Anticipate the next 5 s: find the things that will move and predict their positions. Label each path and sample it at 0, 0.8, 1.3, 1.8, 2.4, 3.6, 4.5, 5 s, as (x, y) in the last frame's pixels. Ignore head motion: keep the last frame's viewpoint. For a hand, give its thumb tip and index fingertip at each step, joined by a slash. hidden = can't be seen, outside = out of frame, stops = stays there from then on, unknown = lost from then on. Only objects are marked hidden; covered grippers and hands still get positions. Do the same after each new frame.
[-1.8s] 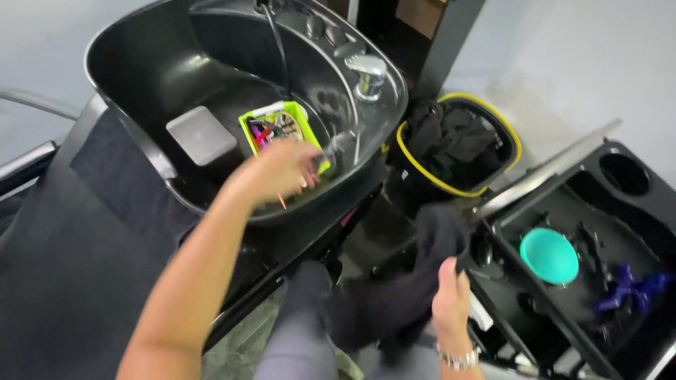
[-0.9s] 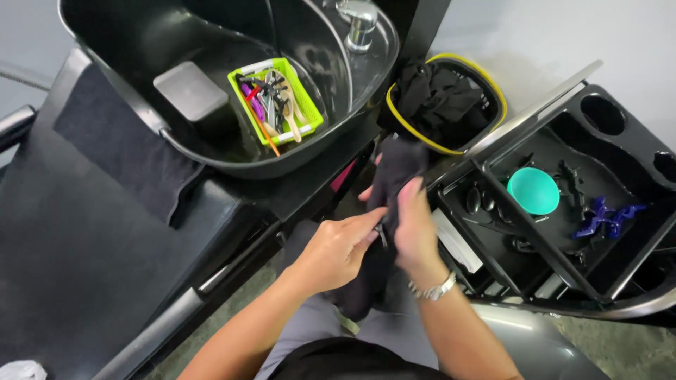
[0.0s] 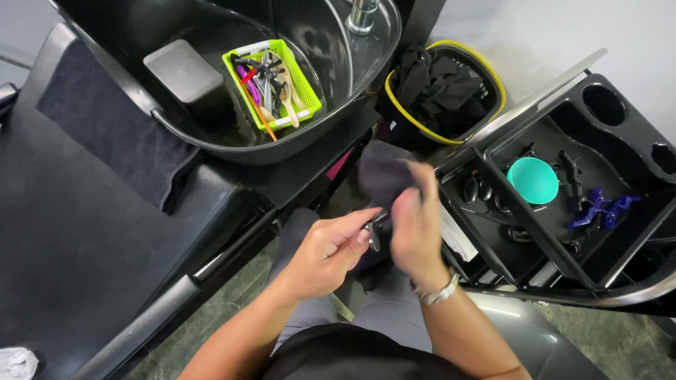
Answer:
black towel: (384, 190) (422, 211) (437, 211) (419, 200) (460, 231) (396, 259) (369, 253) (406, 223)
black hair clip: (376, 227) (385, 194) (397, 248) (387, 280) (366, 273) (384, 203) (373, 196) (393, 219)
left hand: (364, 229)/(383, 215) (354, 231)/(374, 205) (380, 276)/(379, 258) (374, 308)/(362, 294) (366, 324)/(396, 273) (368, 244)/(353, 253) (348, 218)/(367, 238) (383, 222)/(377, 252)
right hand: (410, 189)/(398, 166) (427, 234)/(435, 234) (418, 231)/(427, 176) (419, 233)/(409, 227) (453, 230)/(464, 208) (402, 266)/(400, 235) (367, 280)/(369, 256) (417, 200)/(404, 205)

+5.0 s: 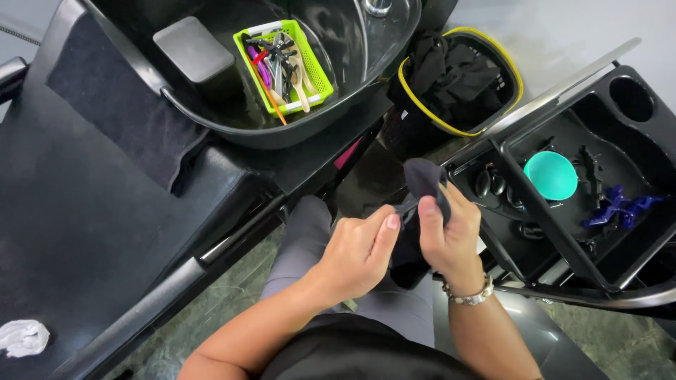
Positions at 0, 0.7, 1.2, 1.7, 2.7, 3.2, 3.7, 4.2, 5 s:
black towel: (416, 216) (389, 237) (364, 231) (362, 233) (353, 260) (373, 251) (392, 238) (367, 231) (348, 235)
black hair clip: (404, 211) (390, 198) (379, 169) (375, 173) (363, 170) (378, 169) (400, 216) (377, 203) (366, 186)
left hand: (392, 214)/(385, 245) (387, 209)/(381, 224) (356, 188)/(375, 206) (360, 186)/(379, 178) (344, 173)/(362, 156) (363, 194)/(365, 190) (365, 197)/(372, 251) (325, 183)/(345, 185) (323, 170)/(349, 179)
right hand: (429, 193)/(414, 198) (414, 195)/(407, 199) (375, 221)/(377, 214) (362, 240)/(374, 230) (365, 264)/(383, 271) (396, 239)/(390, 243) (393, 216)/(392, 217) (375, 219)/(380, 213) (361, 227)/(355, 208)

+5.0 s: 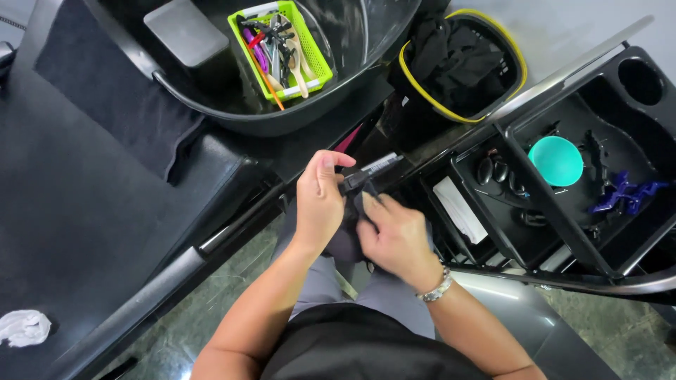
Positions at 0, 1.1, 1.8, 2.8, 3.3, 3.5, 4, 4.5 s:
black towel: (351, 224) (371, 250) (400, 273) (398, 213) (407, 196) (401, 201) (380, 229) (378, 230)
black hair clip: (370, 173) (401, 223) (415, 245) (392, 194) (401, 200) (402, 213) (402, 155) (385, 162)
left hand: (326, 157)/(352, 166) (359, 176)/(375, 175) (379, 191)/(390, 185) (380, 199)/(374, 220) (395, 208)/(373, 215) (400, 223)/(382, 232) (386, 177)/(403, 168) (378, 178)/(402, 174)
right hand: (365, 216)/(358, 196) (377, 231)/(383, 238) (432, 275)/(445, 238) (396, 206)/(395, 214) (414, 197)/(423, 181) (421, 183)/(409, 181) (404, 182)/(400, 165) (377, 202)/(379, 209)

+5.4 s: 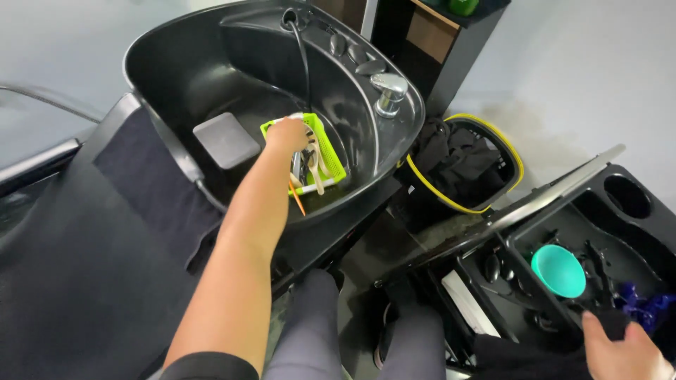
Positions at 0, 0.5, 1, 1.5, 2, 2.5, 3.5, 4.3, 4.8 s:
black towel: (539, 354) (520, 338) (501, 321) (369, 239) (344, 213) (393, 248) (415, 293) (366, 310) (393, 269)
black hair clip with white lettering: hidden hidden (299, 131) (305, 120) (313, 107) (399, 191) (406, 268) (352, 239) (383, 283)
left hand: (300, 135)/(299, 136) (303, 152)/(297, 150) (297, 143)/(292, 145) (293, 147)/(282, 133) (307, 104)/(315, 117) (381, 208)/(395, 191) (395, 290)/(404, 256) (357, 259)/(358, 251) (376, 282)/(396, 281)

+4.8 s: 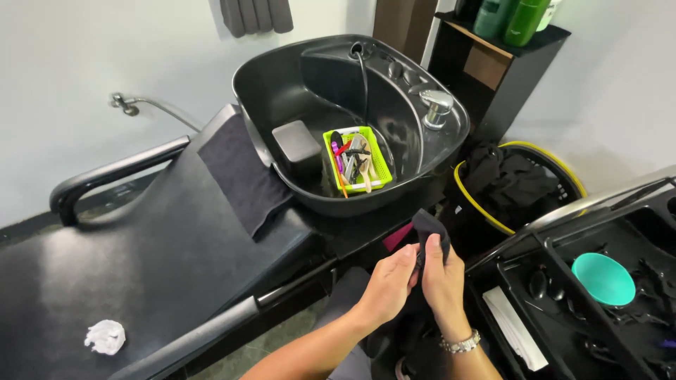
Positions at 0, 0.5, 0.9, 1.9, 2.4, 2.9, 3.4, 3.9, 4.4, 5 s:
black towel: (428, 248) (439, 279) (414, 269) (432, 278) (430, 269) (452, 276) (449, 263) (424, 282) (450, 285) (424, 296)
black hair clip with white lettering: (417, 256) hidden hidden (410, 251) (435, 231) (441, 271) (445, 256) (448, 239) (435, 264) (435, 248)
left hand: (410, 249)/(430, 256) (443, 273)/(442, 258) (411, 263)/(405, 258) (422, 273)/(414, 271) (402, 245)/(439, 242) (428, 260)/(456, 253) (403, 251)/(445, 243) (388, 244)/(416, 209) (413, 253)/(458, 246) (397, 251)/(421, 214)
right hand: (435, 238)/(417, 248) (495, 273)/(451, 240) (657, 361)/(617, 279) (525, 354)/(643, 349) (426, 288)/(420, 259) (487, 248)/(463, 243) (455, 249)/(445, 253) (421, 291)/(421, 292) (485, 265)/(458, 264) (419, 308)/(416, 278)

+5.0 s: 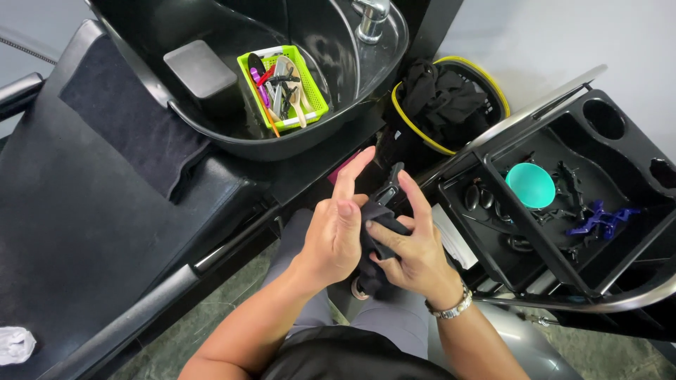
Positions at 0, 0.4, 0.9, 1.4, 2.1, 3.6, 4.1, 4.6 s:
black towel: (378, 241) (375, 240) (387, 220) (369, 241) (398, 223) (403, 240) (358, 249) (362, 241)
black hair clip with white lettering: (387, 190) (389, 181) (377, 201) (383, 162) (362, 159) (453, 151) (328, 166) (322, 179)
left hand: (346, 205)/(368, 152) (329, 189)/(369, 158) (374, 213)/(386, 172) (363, 194)/(375, 156) (355, 181)/(357, 171) (388, 227)/(377, 237) (339, 149)/(351, 165) (328, 161)/(350, 176)
right hand: (374, 255)/(368, 224) (396, 236)/(380, 220) (401, 193)/(402, 174) (367, 221)/(363, 214) (435, 205)/(434, 203) (426, 184)/(427, 192) (351, 233)/(360, 229) (354, 235)/(366, 241)

